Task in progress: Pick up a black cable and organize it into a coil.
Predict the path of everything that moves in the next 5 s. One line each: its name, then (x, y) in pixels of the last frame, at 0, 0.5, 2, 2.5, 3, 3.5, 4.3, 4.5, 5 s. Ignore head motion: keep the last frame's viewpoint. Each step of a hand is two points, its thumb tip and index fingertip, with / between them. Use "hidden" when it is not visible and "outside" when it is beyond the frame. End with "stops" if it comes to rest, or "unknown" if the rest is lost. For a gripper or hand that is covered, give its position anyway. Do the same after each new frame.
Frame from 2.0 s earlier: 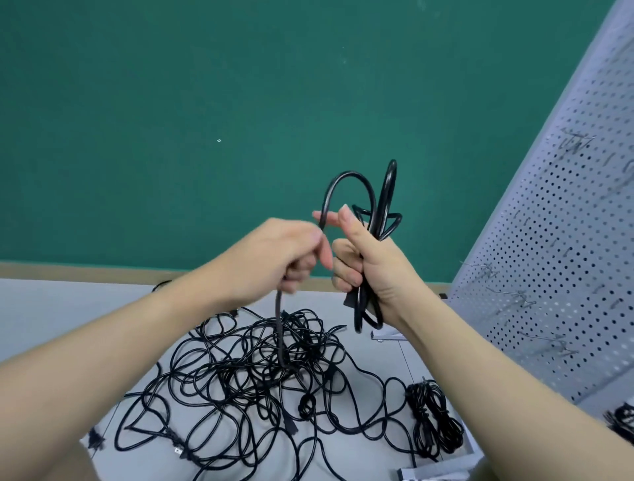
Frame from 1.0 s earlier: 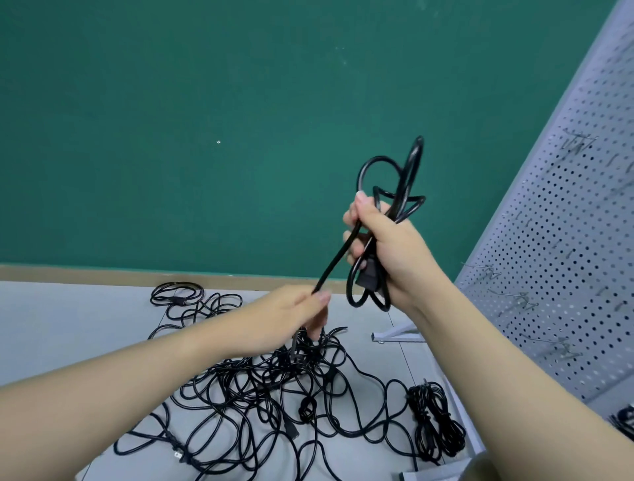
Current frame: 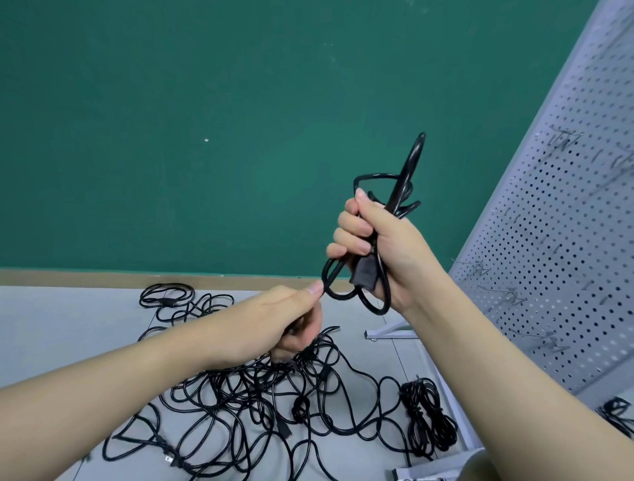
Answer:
thick black power cable: (386, 213) (429, 206) (317, 306) (319, 308) (314, 289) (303, 320) (369, 238) (370, 232) (389, 217)
left hand: (325, 280)/(306, 344) (256, 238)/(213, 265) (289, 214)/(283, 249) (308, 236)/(281, 262) (301, 224)/(276, 245) (301, 230)/(283, 267) (268, 242)/(247, 272) (297, 228)/(286, 273) (300, 277)/(268, 332)
right hand: (354, 192)/(354, 213) (412, 163)/(401, 188) (291, 350)/(268, 369) (287, 348)/(277, 357) (277, 324)/(273, 331) (252, 344)/(272, 359) (326, 232)/(328, 251) (318, 223)/(312, 227) (355, 206)/(348, 227)

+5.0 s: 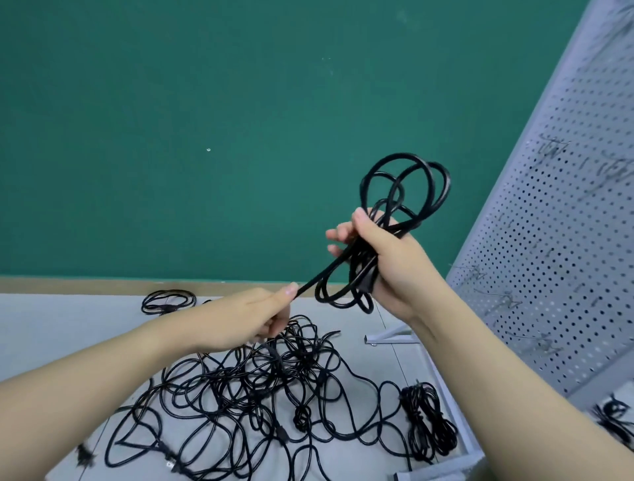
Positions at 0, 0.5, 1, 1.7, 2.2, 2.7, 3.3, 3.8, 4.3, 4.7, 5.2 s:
thick black power cable: (384, 223) (428, 218) (318, 286) (326, 308) (365, 289) (355, 243) (371, 239) (367, 219) (417, 219) (324, 254) (320, 266)
left hand: (300, 281)/(270, 335) (264, 268)/(212, 279) (328, 273)/(293, 276) (257, 199)/(253, 251) (253, 213)/(248, 242) (285, 231)/(296, 261) (293, 246)/(265, 282) (299, 276)/(292, 323) (257, 249)/(210, 272) (290, 227)/(259, 256) (267, 207)/(250, 225)
right hand: (352, 213)/(346, 233) (403, 190)/(405, 215) (283, 318)/(273, 307) (330, 332)/(298, 319) (337, 294)/(329, 288) (321, 239)/(317, 250) (336, 232)/(329, 241) (337, 205)/(339, 218) (399, 190)/(404, 203) (316, 224)/(291, 249) (319, 288)/(288, 266)

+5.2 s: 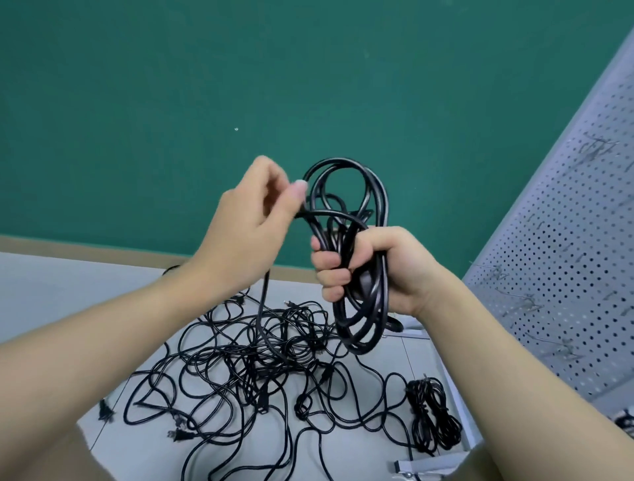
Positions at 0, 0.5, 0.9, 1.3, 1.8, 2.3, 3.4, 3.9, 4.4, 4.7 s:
thick black power cable: (352, 248) (388, 240) (362, 225) (370, 222) (423, 222) (393, 231) (360, 262) (345, 249) (388, 240) (388, 231)
left hand: (303, 186)/(284, 203) (302, 220)/(271, 255) (322, 232)/(312, 263) (342, 236)/(327, 279) (300, 304)/(271, 329) (316, 239)/(302, 248) (287, 226)/(257, 257) (321, 213)/(293, 256) (309, 253)/(278, 291) (322, 212)/(288, 251)
right hand: (351, 269)/(319, 246) (369, 239)/(355, 223) (342, 252)/(326, 233) (334, 222)/(332, 220) (403, 201)/(408, 205) (376, 203)/(351, 219) (339, 260)/(322, 246) (331, 272)/(321, 249) (371, 231)/(366, 207) (370, 218)/(349, 193)

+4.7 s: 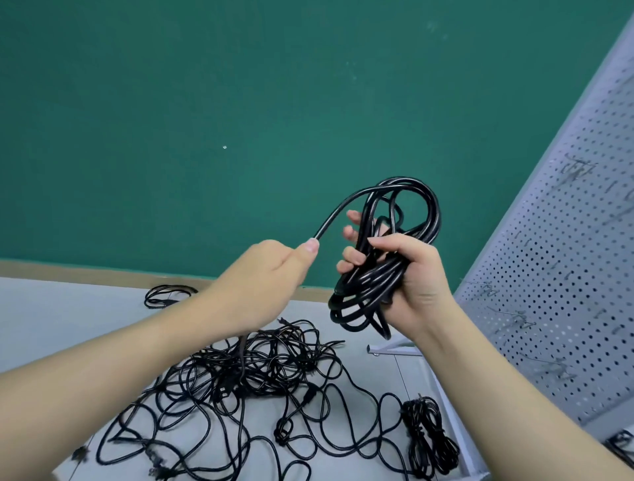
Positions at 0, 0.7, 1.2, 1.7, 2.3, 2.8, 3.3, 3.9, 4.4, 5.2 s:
thick black power cable: (384, 258) (417, 246) (427, 249) (344, 275) (387, 270) (367, 277) (409, 254) (395, 257) (463, 247) (347, 282)
left hand: (315, 238)/(281, 281) (321, 292)/(302, 340) (287, 254)/(237, 271) (343, 238)/(320, 248) (303, 218)/(272, 270) (336, 215)/(302, 291) (309, 286)/(288, 317) (323, 294)/(281, 312) (278, 288)/(242, 306) (352, 243)/(330, 262)
right hand: (365, 244)/(343, 217) (393, 221)/(396, 211) (400, 221)/(395, 224) (309, 307)/(297, 272) (363, 265)/(336, 243) (340, 274)/(359, 268) (388, 228)/(387, 222) (377, 243)/(359, 216) (446, 236)/(426, 208) (320, 318)/(301, 290)

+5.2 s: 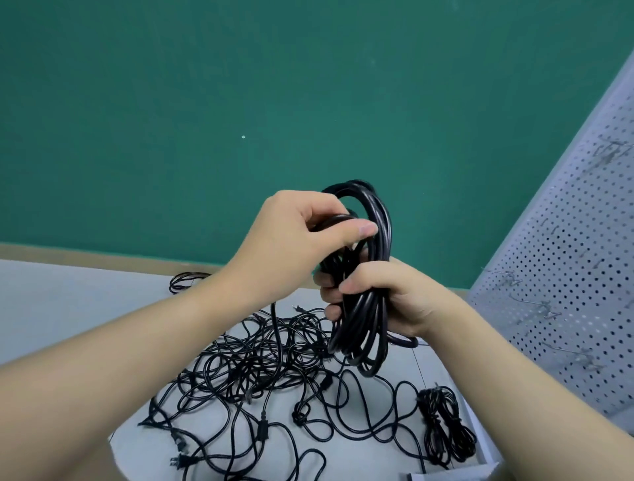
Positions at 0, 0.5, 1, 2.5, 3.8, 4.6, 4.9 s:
thick black power cable: (365, 263) (416, 248) (377, 249) (408, 243) (374, 278) (414, 253) (375, 278)
left hand: (370, 224)/(347, 243) (324, 267)/(305, 310) (340, 229)/(329, 287) (391, 277)/(369, 308) (354, 241)/(341, 261) (311, 224)/(285, 266) (327, 210)/(299, 258)
right hand: (337, 296)/(320, 271) (416, 242)/(381, 209) (359, 266)/(322, 254) (399, 248)/(367, 200) (362, 249)/(329, 264) (415, 231)/(378, 227) (371, 268)/(330, 259)

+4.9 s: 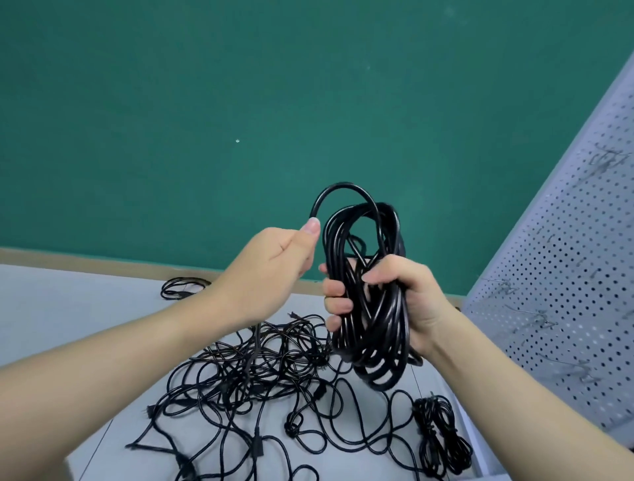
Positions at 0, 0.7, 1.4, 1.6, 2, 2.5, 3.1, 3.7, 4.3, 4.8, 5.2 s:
thick black power cable: (367, 291) (382, 284) (404, 257) (411, 261) (468, 237) (394, 264) (365, 284) (371, 283) (358, 285) (365, 278) (413, 254)
left hand: (317, 219)/(288, 269) (355, 253)/(333, 312) (351, 278)/(312, 297) (360, 288)/(315, 300) (313, 299)/(258, 316) (325, 226)/(286, 251) (340, 239)/(275, 256) (300, 201)/(295, 250) (326, 210)/(292, 287) (322, 247)/(332, 292) (346, 266)/(338, 299)
right hand: (362, 280)/(321, 270) (378, 277)/(324, 250) (407, 236)/(355, 223) (418, 230)/(369, 217) (470, 210)/(433, 204) (386, 251)/(366, 244) (362, 283)/(328, 259) (362, 261)/(331, 249) (350, 289)/(318, 257) (357, 266)/(326, 246) (393, 243)/(388, 232)

